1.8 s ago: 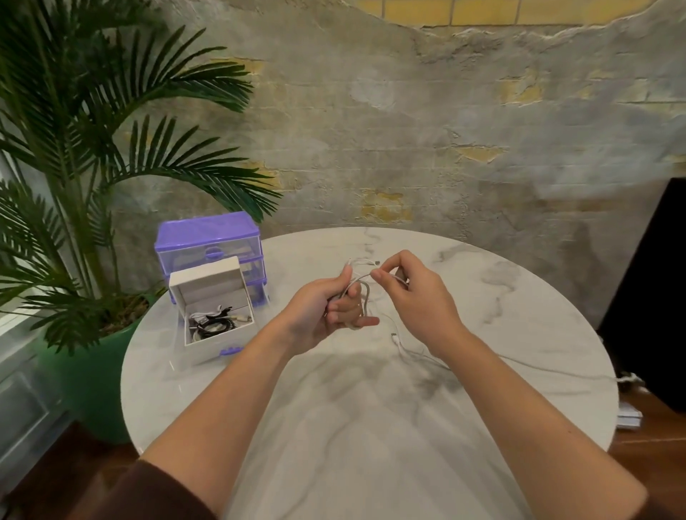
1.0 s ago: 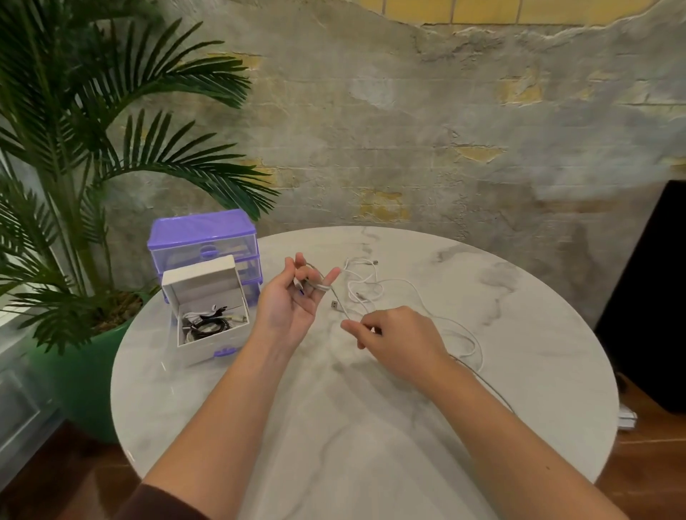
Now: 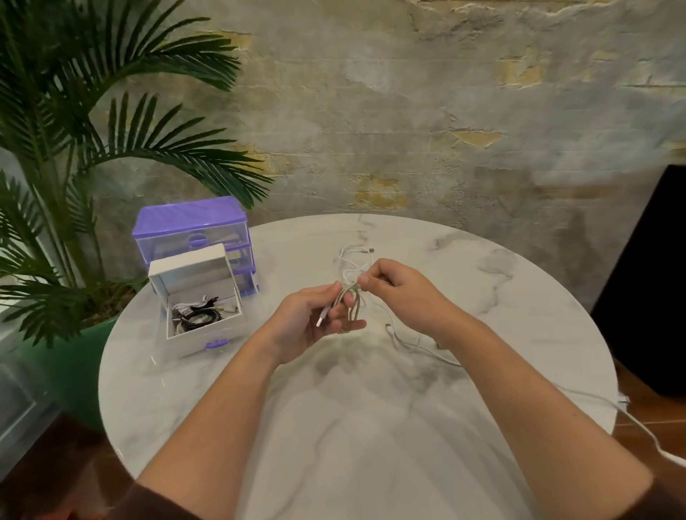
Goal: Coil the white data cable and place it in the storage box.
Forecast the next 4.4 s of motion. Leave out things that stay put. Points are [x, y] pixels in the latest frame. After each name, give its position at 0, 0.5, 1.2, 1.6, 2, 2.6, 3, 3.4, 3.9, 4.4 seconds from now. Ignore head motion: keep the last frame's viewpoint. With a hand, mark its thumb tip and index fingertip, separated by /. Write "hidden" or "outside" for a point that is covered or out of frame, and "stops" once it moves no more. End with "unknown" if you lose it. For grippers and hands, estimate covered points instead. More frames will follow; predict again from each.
white data cable: [349, 297] [332, 290] [342, 298] [341, 299] [346, 304] [361, 298] [356, 295] [359, 294] [360, 292] [367, 285]
left hand: [344, 286]/[354, 305] [318, 269]/[306, 286] [327, 275]/[325, 287] [324, 275]/[311, 292] [339, 277]/[347, 291] [353, 283]/[348, 265] [354, 278]/[344, 255] [350, 280]/[346, 261] [349, 283]/[352, 272] [346, 296]/[357, 276]
right hand: [359, 276]/[366, 290] [347, 280]/[343, 309] [351, 293]/[351, 307] [345, 288]/[351, 312] [357, 288]/[361, 315] [377, 281]/[372, 306] [367, 279]/[365, 306] [367, 279]/[366, 304] [371, 277]/[366, 302] [380, 273]/[380, 299]

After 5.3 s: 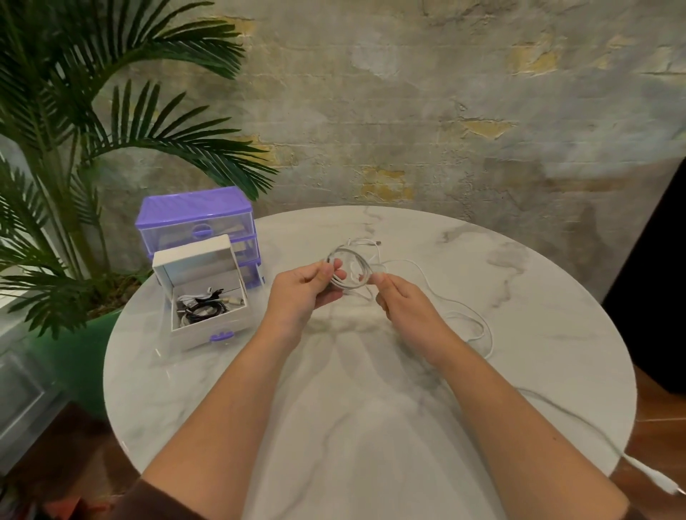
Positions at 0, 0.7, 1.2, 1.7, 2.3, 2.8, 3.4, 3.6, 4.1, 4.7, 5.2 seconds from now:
white data cable: [349, 268] [320, 238] [323, 190] [337, 231] [357, 248] [350, 244] [321, 231] [324, 232] [341, 240] [349, 243] [343, 241]
left hand: [331, 267]/[343, 270] [304, 247]/[315, 240] [305, 193]/[312, 189] [321, 234]/[328, 229] [339, 250]/[345, 245] [333, 243]/[337, 235] [307, 235]/[310, 231] [310, 234]/[312, 230] [325, 241]/[328, 234] stops
right hand: [378, 273]/[363, 289] [371, 282]/[351, 276] [383, 244]/[378, 270] [391, 249]/[384, 248] [426, 243]/[420, 243] [367, 242]/[355, 245] [348, 328]/[339, 305] [338, 321]/[336, 298] [333, 287]/[332, 278] [341, 256]/[341, 276] [341, 258]/[341, 271]

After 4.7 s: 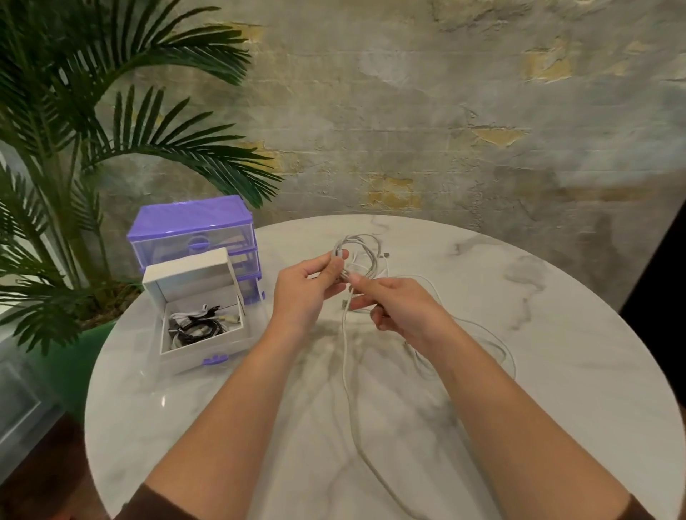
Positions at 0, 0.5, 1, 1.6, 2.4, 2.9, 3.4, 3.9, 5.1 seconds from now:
white data cable: [357, 258] [351, 257] [342, 259] [341, 281] [358, 260] [368, 261] [353, 290] [317, 274] [323, 263]
left hand: [340, 258]/[342, 250] [334, 256]/[339, 250] [326, 259]/[338, 253] [334, 261]/[343, 270] [368, 286]/[359, 259] [356, 290]/[359, 276] [350, 271]/[354, 263] [310, 252]/[311, 252] [306, 244]/[319, 254]
right hand: [348, 273]/[348, 295] [349, 276]/[348, 289] [347, 285]/[350, 290] [360, 280]/[361, 285] [374, 263]/[369, 273] [380, 265]/[374, 271] [365, 286]/[365, 297] [356, 285]/[353, 303] [391, 257]/[379, 263]

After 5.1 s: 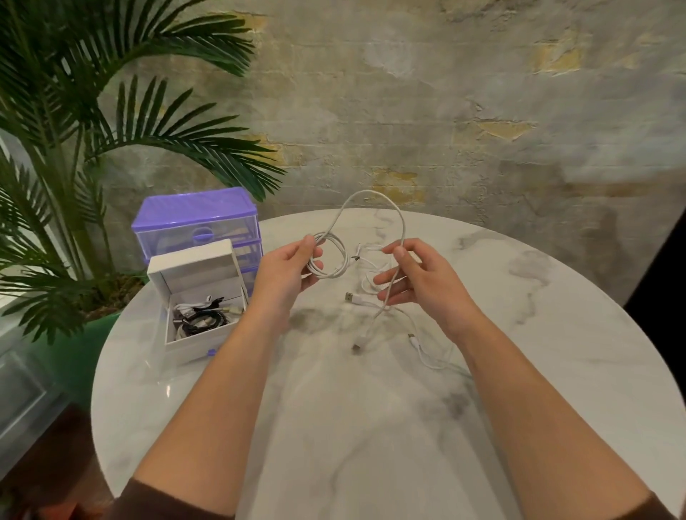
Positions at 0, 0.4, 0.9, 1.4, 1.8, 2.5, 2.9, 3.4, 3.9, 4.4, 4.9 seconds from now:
white data cable: [328, 255] [350, 270] [365, 278] [359, 268] [349, 265] [340, 257] [340, 255] [351, 259] [330, 255] [337, 258] [347, 271]
left hand: [311, 236]/[324, 246] [342, 250]/[352, 254] [357, 259]/[360, 253] [348, 249]/[352, 239] [334, 246]/[338, 243] [326, 238]/[323, 229] [323, 235]/[324, 232] [336, 241]/[335, 238] [312, 233]/[312, 229] [318, 245]/[327, 241] [340, 240]/[340, 260]
right hand: [396, 250]/[384, 255] [428, 240]/[418, 227] [405, 250]/[392, 241] [355, 281]/[367, 248] [349, 288]/[368, 259] [338, 296]/[348, 285] [358, 284]/[344, 287] [340, 286]/[340, 298] [356, 353]/[364, 352] [354, 342]/[354, 332] [354, 287]/[358, 299]

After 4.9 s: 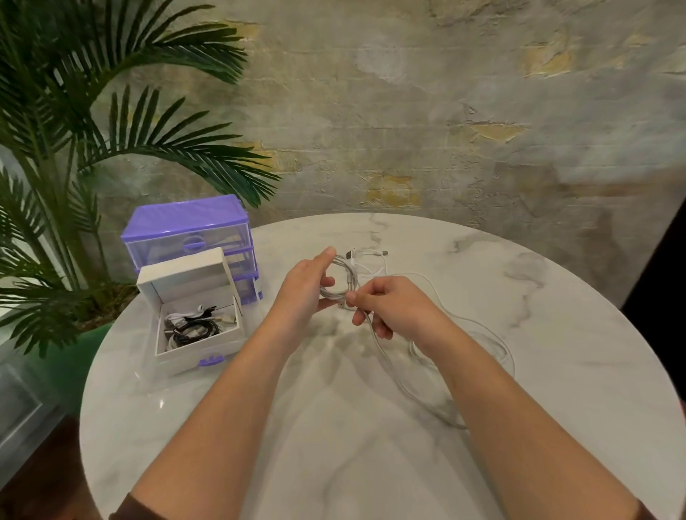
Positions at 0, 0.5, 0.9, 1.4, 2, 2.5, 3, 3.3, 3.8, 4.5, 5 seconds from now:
white data cable: [339, 278] [338, 272] [325, 272] [309, 258] [324, 260] [345, 271] [352, 278] [351, 274] [321, 255] [343, 258] [344, 272]
left hand: [331, 246]/[332, 266] [330, 251]/[337, 263] [326, 244]/[334, 258] [306, 235]/[308, 245] [313, 236]/[323, 249] [333, 251]/[342, 262] [341, 260]/[347, 272] [339, 259]/[346, 265] [308, 246]/[315, 251] [332, 248]/[335, 248] [338, 244]/[346, 263]
right hand: [346, 293]/[351, 306] [363, 259]/[371, 283] [360, 276]/[350, 276] [368, 305]/[356, 314] [376, 303]/[363, 297] [411, 244]/[394, 240] [374, 270]/[349, 270] [343, 295]/[351, 272] [349, 358]/[339, 333] [343, 278]/[349, 296] [351, 289]/[360, 297]

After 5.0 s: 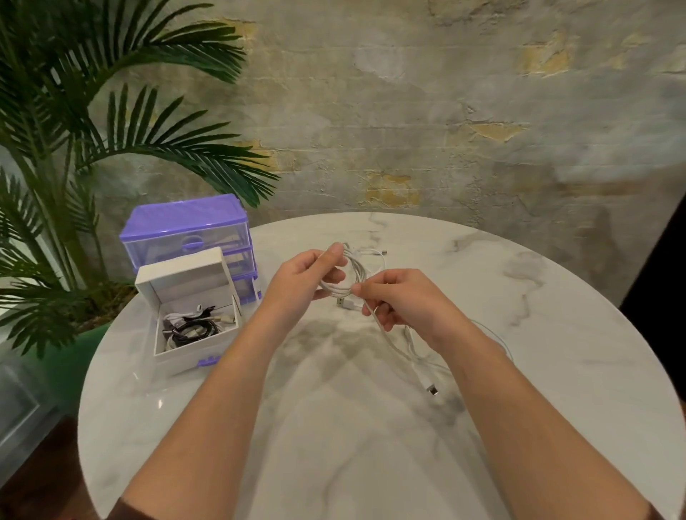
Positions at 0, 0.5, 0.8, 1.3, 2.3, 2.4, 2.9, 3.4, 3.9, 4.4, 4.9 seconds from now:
white data cable: [343, 271] [328, 282] [328, 281] [316, 266] [336, 270] [339, 270] [356, 278] [349, 268] [349, 268] [341, 260] [347, 279]
left hand: [337, 244]/[346, 262] [327, 246]/[321, 269] [319, 250]/[321, 274] [294, 240]/[319, 255] [322, 257]/[327, 257] [325, 257]/[331, 257] [341, 268]/[347, 264] [334, 257]/[338, 252] [332, 257]/[333, 251] [322, 254]/[323, 251] [339, 249]/[341, 273]
right hand: [351, 289]/[359, 296] [345, 303]/[351, 306] [354, 284]/[361, 303] [353, 293]/[351, 305] [385, 257]/[378, 247] [384, 257]/[381, 247] [382, 257]/[376, 257] [354, 272]/[355, 258] [337, 301]/[370, 262] [333, 318]/[343, 291] [350, 313]/[353, 304]

